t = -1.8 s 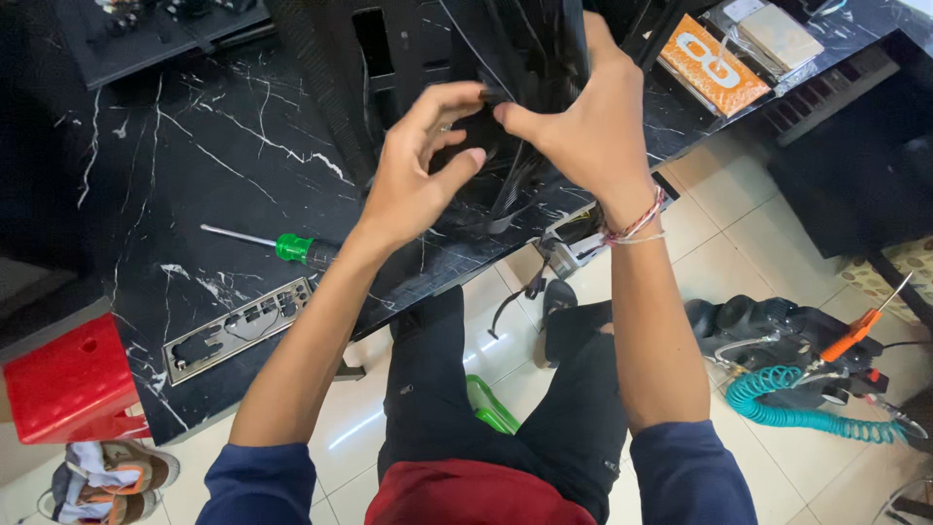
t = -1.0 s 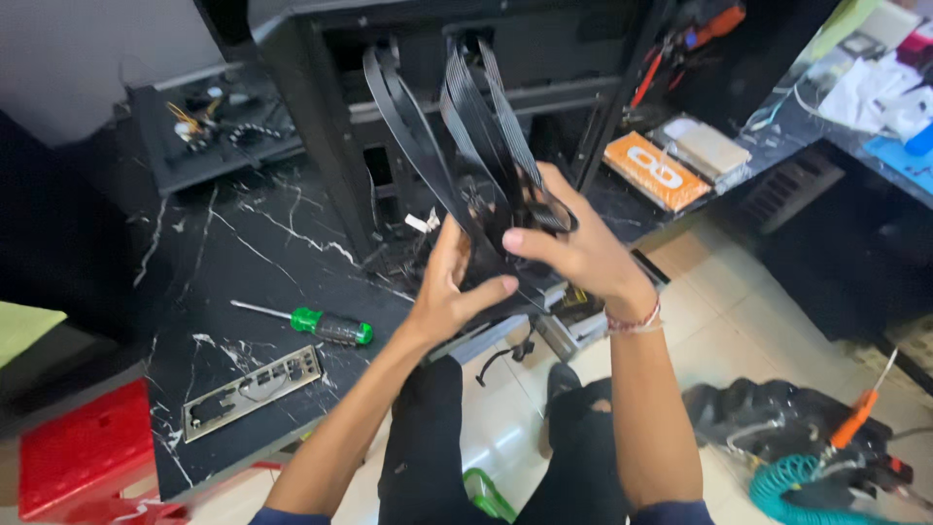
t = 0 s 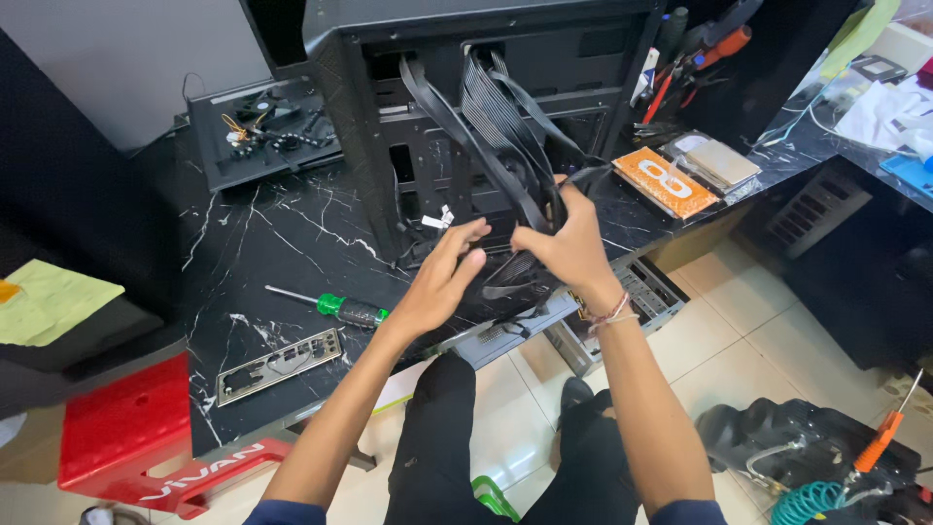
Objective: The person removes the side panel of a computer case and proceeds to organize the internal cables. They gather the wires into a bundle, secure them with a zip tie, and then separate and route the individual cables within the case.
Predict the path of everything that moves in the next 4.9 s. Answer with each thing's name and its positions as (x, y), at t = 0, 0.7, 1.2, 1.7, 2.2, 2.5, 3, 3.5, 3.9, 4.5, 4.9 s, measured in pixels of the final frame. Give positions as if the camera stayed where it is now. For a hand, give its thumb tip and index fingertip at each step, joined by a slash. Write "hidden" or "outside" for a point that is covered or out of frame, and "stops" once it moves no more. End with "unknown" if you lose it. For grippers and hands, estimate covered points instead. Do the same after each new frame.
bundle of flat black cables: (528, 190) (530, 188) (521, 192) (516, 202) (512, 213) (515, 213) (518, 208) (508, 209) (493, 202) stops
left hand: (482, 255)/(488, 219) (456, 275)/(468, 258) (462, 269)/(466, 269) (476, 296)/(488, 290) (488, 308)/(500, 301) (510, 322)/(526, 307) (452, 315)/(473, 288) (420, 243)/(414, 255) (400, 230)/(403, 199) (407, 269)/(400, 262) (434, 309)/(438, 299)
right hand: (515, 239)/(526, 199) (511, 246)/(513, 215) (498, 242)/(513, 238) (489, 247)/(496, 237) (479, 252)/(487, 249) (490, 246)/(494, 249) (500, 255)/(497, 242) (489, 244)/(491, 240) (471, 236)/(475, 231) stops

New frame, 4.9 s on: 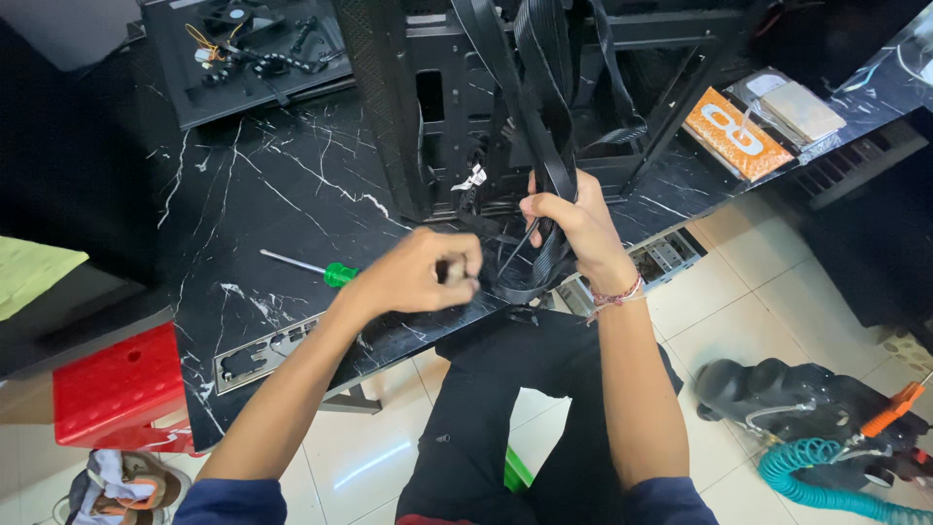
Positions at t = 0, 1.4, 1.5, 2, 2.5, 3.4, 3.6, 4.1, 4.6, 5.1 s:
bundle of flat black cables: (551, 163) (573, 173) (577, 172) (569, 169) (559, 170) (565, 178) (568, 187) (564, 198) (571, 212) (563, 197)
left hand: (468, 290)/(473, 278) (499, 276)/(507, 248) (492, 283)/(506, 249) (488, 284)/(511, 243) (486, 256)/(489, 273) (529, 364)/(517, 362) (544, 356)/(546, 360) (555, 301)/(553, 279) (489, 285)/(501, 313) (543, 219)/(517, 205)
right hand: (521, 205)/(524, 198) (539, 208)/(545, 201) (544, 207)/(546, 198) (545, 205)/(534, 205) (533, 200)/(538, 208) (544, 207)/(538, 211) (564, 199)/(539, 197) (543, 269)/(567, 175) (563, 257)/(580, 182) (552, 230)/(550, 230)

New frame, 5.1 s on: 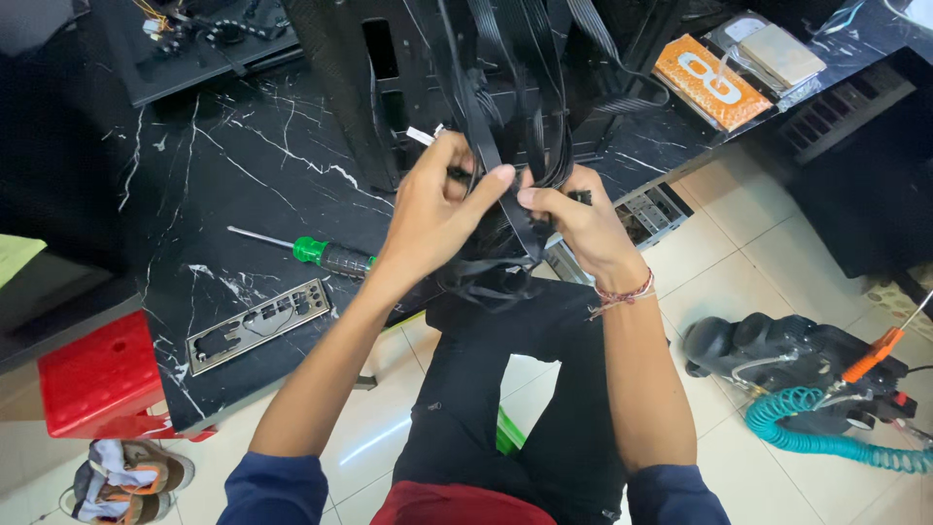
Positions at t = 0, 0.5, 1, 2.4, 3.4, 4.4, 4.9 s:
bundle of flat black cables: (528, 153) (536, 158) (593, 146) (575, 149) (540, 152) (532, 149) (531, 147)
left hand: (505, 176)/(479, 165) (475, 210)/(468, 198) (433, 201)/(404, 174) (464, 202)/(465, 190) (436, 200)/(444, 200) (444, 186)/(439, 187) (441, 194)/(445, 197)
right hand: (520, 190)/(518, 190) (538, 197)/(545, 174) (583, 207)/(569, 166) (552, 186)/(544, 170) (502, 182)/(489, 185) (492, 180)/(472, 213) (487, 173)/(468, 209)

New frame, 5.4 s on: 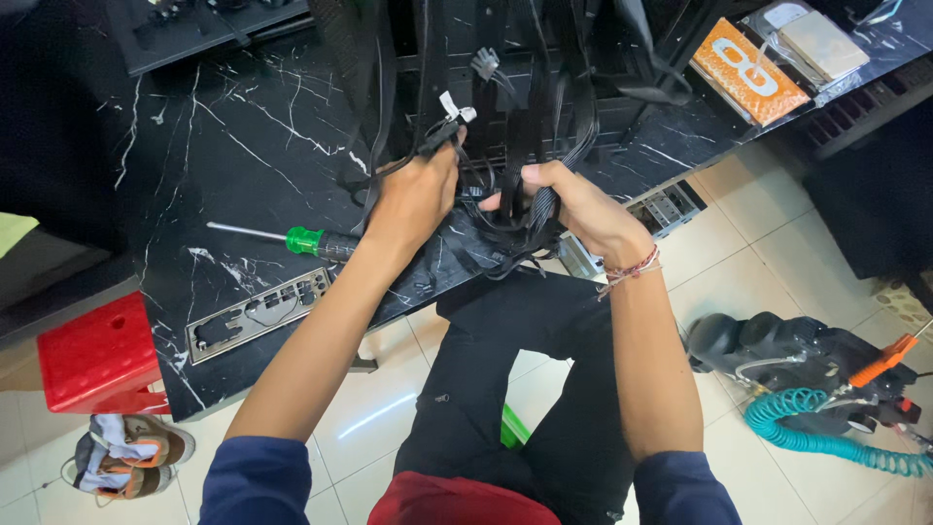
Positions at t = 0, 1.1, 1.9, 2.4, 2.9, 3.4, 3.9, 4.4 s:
thin black cable with white connectors: (452, 125) (446, 115) (455, 115) (468, 132) (465, 136) (465, 142) stops
left hand: (460, 154)/(458, 146) (467, 145)/(451, 124) (462, 114)/(433, 128) (461, 111)/(460, 89) (455, 151)/(462, 118) (448, 146)/(439, 155) (448, 195)/(415, 212) (439, 172)/(418, 195)
right hand: (512, 171)/(482, 195) (541, 169)/(491, 216) (536, 175)/(508, 226) (536, 175)/(508, 226) (539, 173)/(492, 222) (558, 163)/(491, 215) (568, 160)/(509, 218) (563, 161)/(507, 218)

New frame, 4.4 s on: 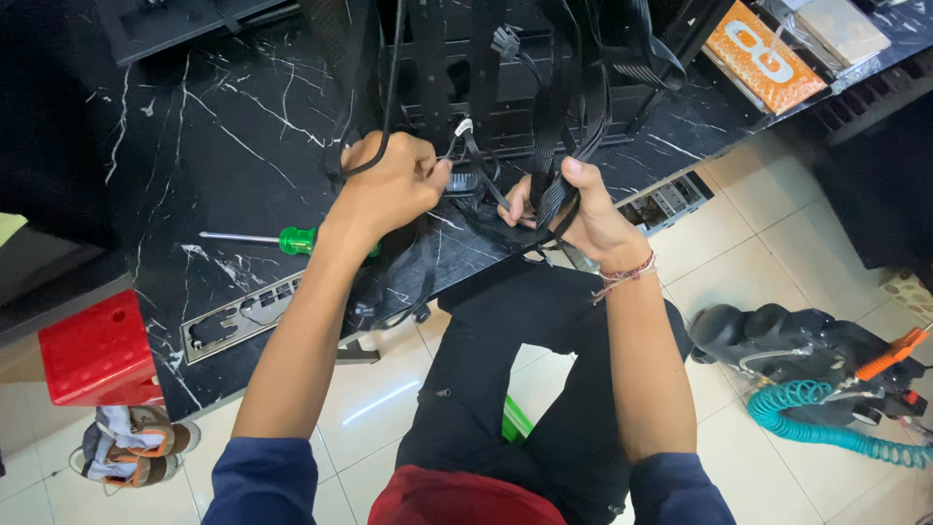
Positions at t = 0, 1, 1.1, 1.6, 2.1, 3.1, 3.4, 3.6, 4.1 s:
bundle of flat black cables: (563, 134) (574, 139) (573, 139) (562, 132) (554, 137) (545, 140) (542, 140) (536, 140) (518, 143)
left hand: (439, 166)/(417, 189) (471, 145)/(457, 170) (474, 151)/(465, 169) (447, 157)/(448, 169) (451, 161)/(451, 167) (451, 152)/(447, 153) (444, 144)/(441, 145) (443, 155)/(442, 155) (455, 169)/(446, 166)
right hand: (567, 154)/(509, 214) (584, 164)/(534, 197) (587, 159)/(536, 198) (562, 155)/(508, 224) (545, 160)/(504, 213) (527, 187)/(476, 140) (521, 192)/(468, 175) (492, 207)/(452, 205) (456, 216)/(432, 188)

